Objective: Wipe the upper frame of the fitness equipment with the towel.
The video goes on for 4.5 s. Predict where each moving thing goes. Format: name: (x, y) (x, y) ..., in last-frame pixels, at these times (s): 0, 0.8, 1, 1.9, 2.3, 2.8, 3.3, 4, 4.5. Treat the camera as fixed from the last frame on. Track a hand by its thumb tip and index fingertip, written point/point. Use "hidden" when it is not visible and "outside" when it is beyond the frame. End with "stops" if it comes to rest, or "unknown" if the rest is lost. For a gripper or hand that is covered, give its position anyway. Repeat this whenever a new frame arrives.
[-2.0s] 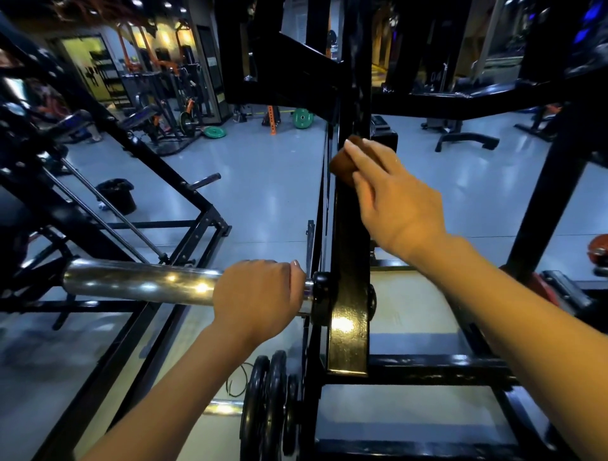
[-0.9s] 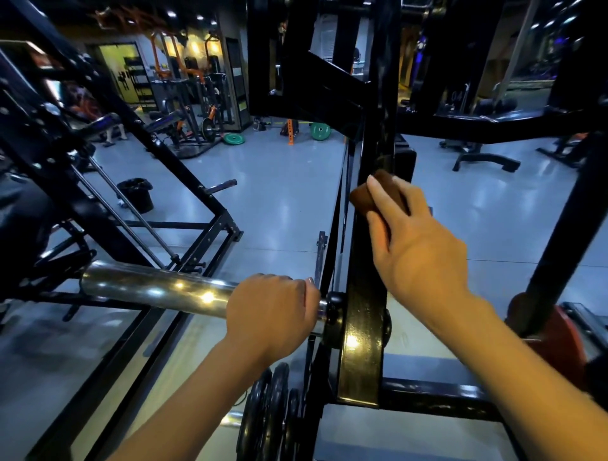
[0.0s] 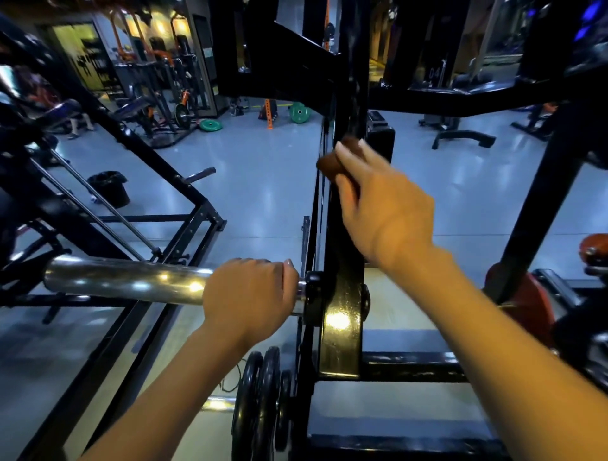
brown towel: (339, 159) (331, 120) (334, 158) (400, 264) (370, 232) (374, 201) (320, 301) (320, 310) (323, 339)
left hand: (286, 260)/(269, 300) (286, 257)/(268, 300) (286, 259)/(269, 300) (344, 275)/(343, 178) (349, 280)/(332, 264) (258, 249)/(247, 285) (253, 255)/(243, 292) stops
right hand: (341, 173)/(338, 139) (337, 129)/(335, 98) (335, 170)/(331, 138) (365, 219)/(363, 202) (425, 203)/(382, 208) (366, 166)/(357, 140) (325, 305)/(308, 277) (328, 312)/(315, 277) (330, 340)/(314, 304)

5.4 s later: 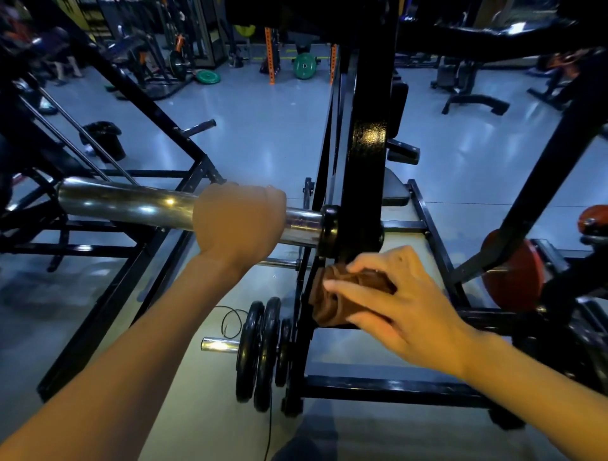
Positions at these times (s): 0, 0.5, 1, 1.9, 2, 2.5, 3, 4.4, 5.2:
brown towel: (344, 294) (338, 238) (327, 222) (323, 265) (318, 297) (332, 260) (338, 182) (378, 7) outside
left hand: (267, 186)/(256, 220) (265, 186)/(257, 223) (265, 187)/(257, 223) (262, 187)/(259, 217) (259, 193)/(262, 214) (275, 184)/(265, 211) (273, 175)/(268, 219) (403, 118)/(353, 94) (391, 89)/(366, 80)
right hand: (348, 304)/(332, 271) (339, 249)/(333, 214) (329, 231)/(326, 196) (318, 274)/(323, 257) (316, 306)/(320, 281) (331, 263)/(327, 240) (348, 182)/(334, 166) (398, 20)/outside (396, 6)/outside

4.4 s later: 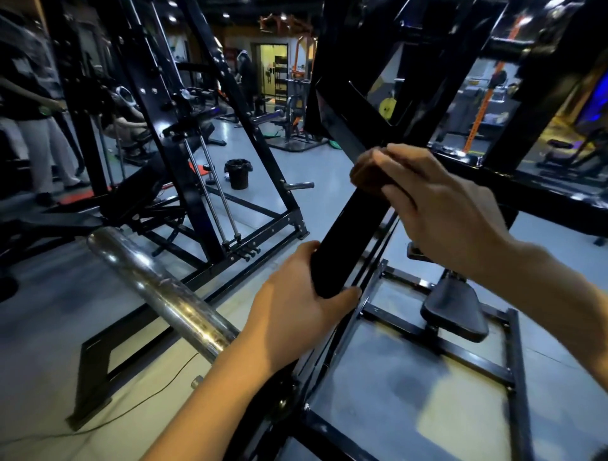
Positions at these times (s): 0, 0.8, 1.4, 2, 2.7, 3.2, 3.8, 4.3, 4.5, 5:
brown towel: (371, 172) (379, 160) (359, 199) (386, 144) (355, 191) (393, 146) (377, 168) (368, 174) (387, 134) (392, 117)
left hand: (362, 287)/(329, 239) (373, 247)/(352, 230) (374, 246)/(354, 231) (375, 247)/(357, 227) (371, 250)/(357, 223) (376, 229)/(362, 208) (384, 85)/(362, 119) (379, 85)/(359, 119) stops
right hand: (387, 189)/(376, 153) (391, 175)/(385, 137) (374, 212)/(364, 176) (397, 156)/(397, 121) (367, 205)/(356, 174) (407, 159)/(402, 125) (387, 183)/(386, 149) (371, 196)/(375, 160) (395, 148)/(401, 114) (396, 126)/(402, 96)

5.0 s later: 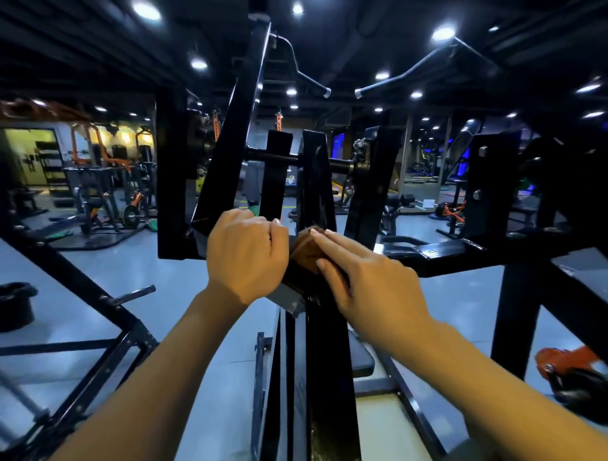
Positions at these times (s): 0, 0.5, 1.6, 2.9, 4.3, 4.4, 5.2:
brown towel: (308, 251) (317, 231) (313, 240) (311, 225) (310, 184) (310, 158) (310, 158)
right hand: (318, 261)/(308, 229) (324, 243)/(321, 209) (319, 265)/(318, 234) (318, 246)/(316, 215) (319, 192)/(315, 165) (316, 169)/(313, 152) (316, 168)/(314, 152)

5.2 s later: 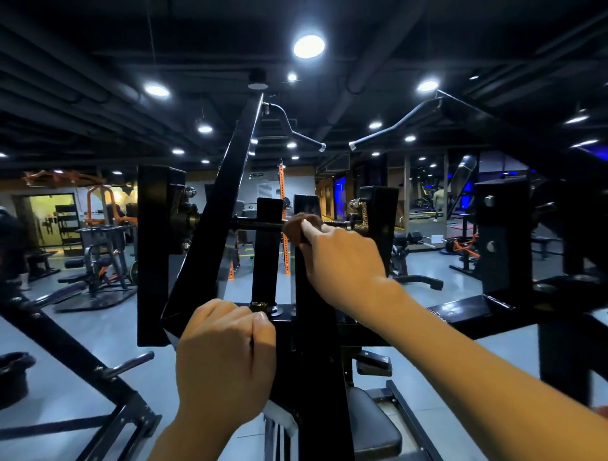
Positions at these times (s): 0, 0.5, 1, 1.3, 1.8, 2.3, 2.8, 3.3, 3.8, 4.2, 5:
brown towel: (300, 228) (297, 236) (299, 231) (299, 212) (351, 348) (301, 303) (296, 196) (295, 249) (299, 263) (297, 198) (295, 259)
right hand: (307, 240)/(305, 221) (305, 247)/(302, 226) (307, 239)/(307, 225) (305, 224)/(303, 205) (344, 314)/(345, 276) (306, 329)/(309, 280) (305, 204)/(302, 185) (308, 254)/(299, 225) (315, 273)/(305, 245) (308, 202)/(301, 185) (315, 267)/(301, 242)

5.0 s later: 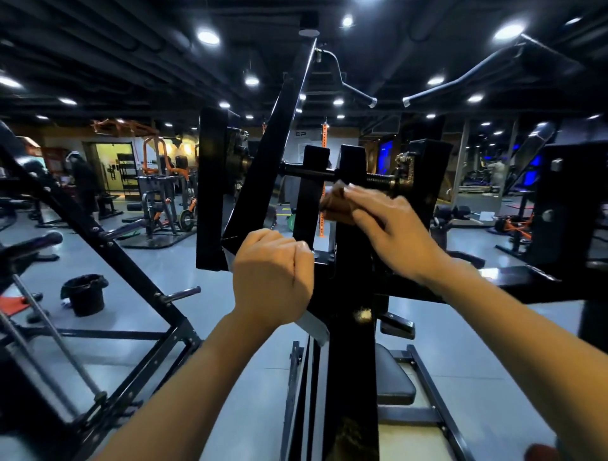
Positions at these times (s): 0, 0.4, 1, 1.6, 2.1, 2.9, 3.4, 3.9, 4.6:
brown towel: (337, 203) (331, 341) (246, 260) (329, 252) outside hidden outside outside outside
left hand: (291, 239)/(289, 270) (236, 238)/(226, 213) (216, 249)/(226, 229) (253, 322)/(257, 301) outside outside outside outside outside
right hand: (356, 211)/(345, 188) (359, 362)/(336, 316) (265, 270)/(259, 229) (347, 265)/(341, 233) outside unknown

